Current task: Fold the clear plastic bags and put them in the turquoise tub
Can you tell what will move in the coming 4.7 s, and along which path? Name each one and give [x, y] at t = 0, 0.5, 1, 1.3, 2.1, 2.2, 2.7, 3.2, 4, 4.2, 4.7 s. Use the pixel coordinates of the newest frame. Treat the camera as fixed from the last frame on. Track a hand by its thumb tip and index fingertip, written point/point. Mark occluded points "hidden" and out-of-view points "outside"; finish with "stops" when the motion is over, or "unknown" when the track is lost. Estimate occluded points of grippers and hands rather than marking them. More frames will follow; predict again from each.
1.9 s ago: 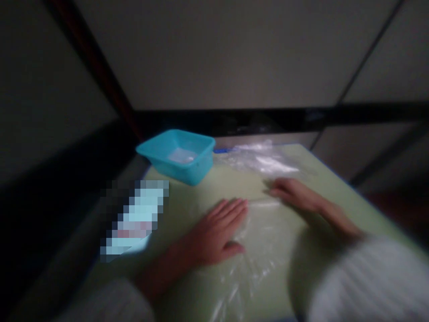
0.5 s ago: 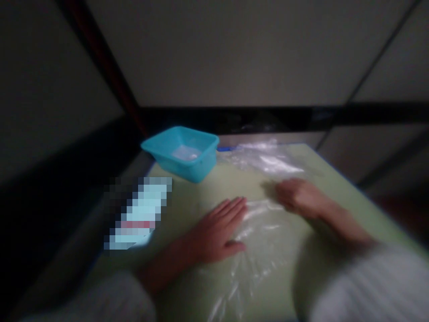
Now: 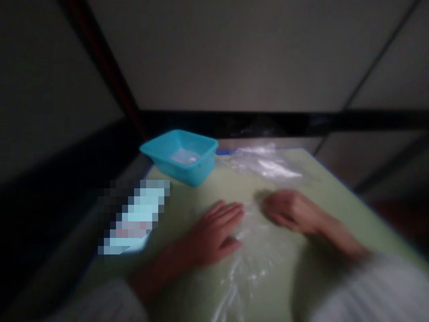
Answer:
clear plastic bag: [244, 254] [242, 254] [240, 255] [241, 256] [242, 254] [240, 250] [236, 244] [234, 245] [236, 245] stops
left hand: [239, 245]/[247, 215] [237, 237]/[244, 227] [238, 241]/[244, 210] [239, 247]/[247, 214] [237, 248]/[243, 212] [235, 242]/[239, 208] [234, 232]/[236, 201] [235, 238]/[238, 207] [225, 214]/[227, 187] [211, 199]/[213, 179] [207, 199]/[212, 185]
right hand: [271, 217]/[266, 216] [268, 223]/[268, 227] [243, 262]/[242, 212] [242, 262]/[242, 214] [259, 246]/[260, 206] [256, 240]/[257, 201] [253, 220]/[253, 190] [246, 226]/[250, 196] [259, 215]/[255, 194] [260, 214]/[253, 197] [261, 212]/[254, 203]

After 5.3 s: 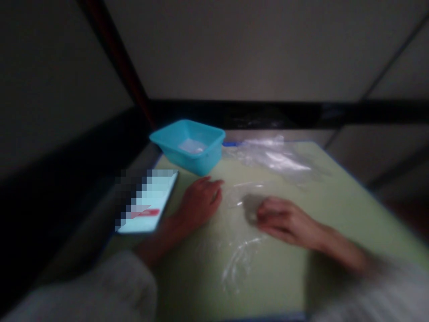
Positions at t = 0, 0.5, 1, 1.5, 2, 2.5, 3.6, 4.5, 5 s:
clear plastic bag: [240, 229] [238, 226] [237, 217] [238, 216] [238, 217] [239, 216] [239, 229] [245, 229] [246, 229]
left hand: [219, 190]/[224, 184] [230, 203]/[232, 208] [236, 233]/[242, 227] [230, 222]/[239, 206] [221, 208]/[225, 194] [246, 232]/[247, 226] [224, 197]/[230, 184] [219, 187]/[225, 184] [234, 193]/[242, 198]
right hand: [261, 235]/[255, 232] [247, 267]/[256, 271] [252, 223]/[253, 229] [255, 232]/[257, 225] [256, 233]/[255, 224] [256, 232]/[258, 227] [266, 276]/[249, 262] [267, 200]/[257, 193] [261, 202]/[246, 194]

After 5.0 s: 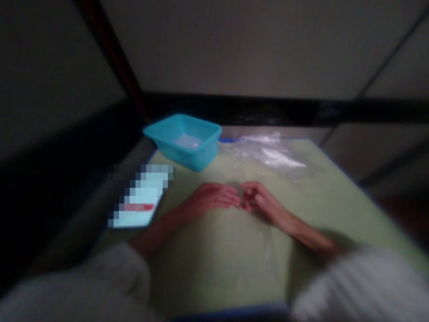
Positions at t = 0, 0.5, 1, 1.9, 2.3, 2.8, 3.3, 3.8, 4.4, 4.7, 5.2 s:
clear plastic bag: [240, 224] [239, 225] [241, 224] [241, 222] [242, 222] [241, 221] [237, 217] [242, 204] [243, 194] stops
left hand: [229, 188]/[238, 194] [227, 192]/[237, 194] [228, 198]/[239, 200] [228, 197]/[239, 198] [227, 196]/[238, 199] [227, 197]/[238, 198] [227, 197]/[240, 198] [225, 212]/[241, 209] [229, 194]/[238, 194] [226, 188]/[239, 189] [222, 188]/[235, 188]
right hand: [256, 198]/[241, 190] [255, 196]/[240, 193] [250, 204]/[240, 204] [258, 309]/[262, 296] [255, 306]/[254, 302] [255, 298]/[249, 292] [265, 275]/[259, 278] [266, 213]/[269, 212] [275, 202]/[257, 182] [262, 209]/[254, 183] [263, 198]/[259, 176]

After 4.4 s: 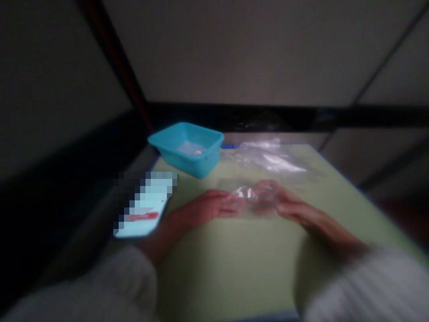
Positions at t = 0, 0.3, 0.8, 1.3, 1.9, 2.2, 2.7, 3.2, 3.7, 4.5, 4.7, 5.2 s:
left hand: [233, 200]/[242, 199] [229, 194]/[242, 194] [225, 193]/[238, 193] [229, 191]/[219, 171] [232, 204]/[232, 177] [233, 202]/[232, 177] [235, 204]/[242, 188] [253, 244]/[263, 217] [253, 249]/[261, 216] [253, 249]/[263, 218] [253, 250]/[264, 222] [243, 216]/[245, 194]
right hand: [279, 207]/[260, 187] [266, 215]/[257, 189] [266, 203]/[262, 181] [264, 198]/[266, 177] [265, 204]/[260, 196] [265, 198]/[262, 197] [267, 198]/[262, 189] [266, 200]/[261, 190] [268, 199]/[274, 201] [267, 214]/[265, 207] [271, 202]/[261, 195] [249, 210]/[246, 188]

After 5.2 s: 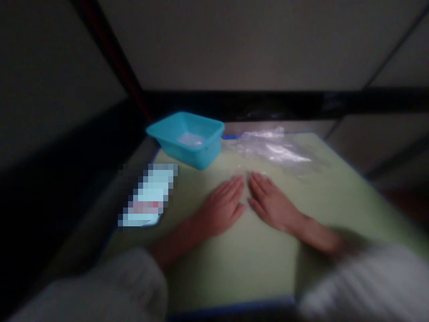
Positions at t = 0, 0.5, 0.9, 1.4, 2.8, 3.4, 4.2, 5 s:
clear plastic bag: [245, 191] [245, 191] [246, 189] [244, 188] [245, 189] [245, 189] [248, 183] [257, 194]
left hand: [244, 206]/[246, 185] [246, 211]/[242, 186] [235, 196]/[238, 179] [232, 202]/[233, 179] [224, 217]/[234, 195] [224, 215]/[233, 194] [223, 195]/[233, 190] [226, 180]/[225, 193]
right hand: [251, 201]/[248, 179] [247, 207]/[250, 181] [255, 203]/[258, 176] [256, 204]/[257, 176] [267, 213]/[274, 218] [268, 210]/[273, 215] [273, 193]/[268, 194] [284, 177]/[288, 182]

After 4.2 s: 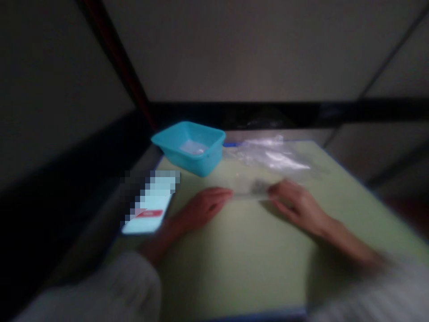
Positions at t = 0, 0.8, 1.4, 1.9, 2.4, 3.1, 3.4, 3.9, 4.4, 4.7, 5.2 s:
clear plastic bag: [249, 190] [257, 201] [249, 221] [249, 221] [243, 222] [226, 227] [226, 227] [241, 210] [242, 212] stops
left hand: [224, 203]/[234, 197] [227, 188]/[226, 200] [217, 185]/[218, 180] [220, 192]/[222, 184] [220, 192]/[223, 183] [222, 192]/[229, 179] [214, 185]/[220, 176] [224, 196]/[229, 185] [236, 214]/[239, 188] [237, 221]/[237, 191] [233, 204]/[234, 182]
right hand: [273, 200]/[269, 201] [283, 185]/[287, 189] [274, 186]/[275, 189] [271, 193]/[265, 193] [272, 198]/[265, 198] [250, 233]/[240, 208] [246, 250]/[236, 199] [256, 228]/[250, 187] [253, 238]/[246, 191] [254, 238]/[246, 191] [263, 221]/[252, 185]

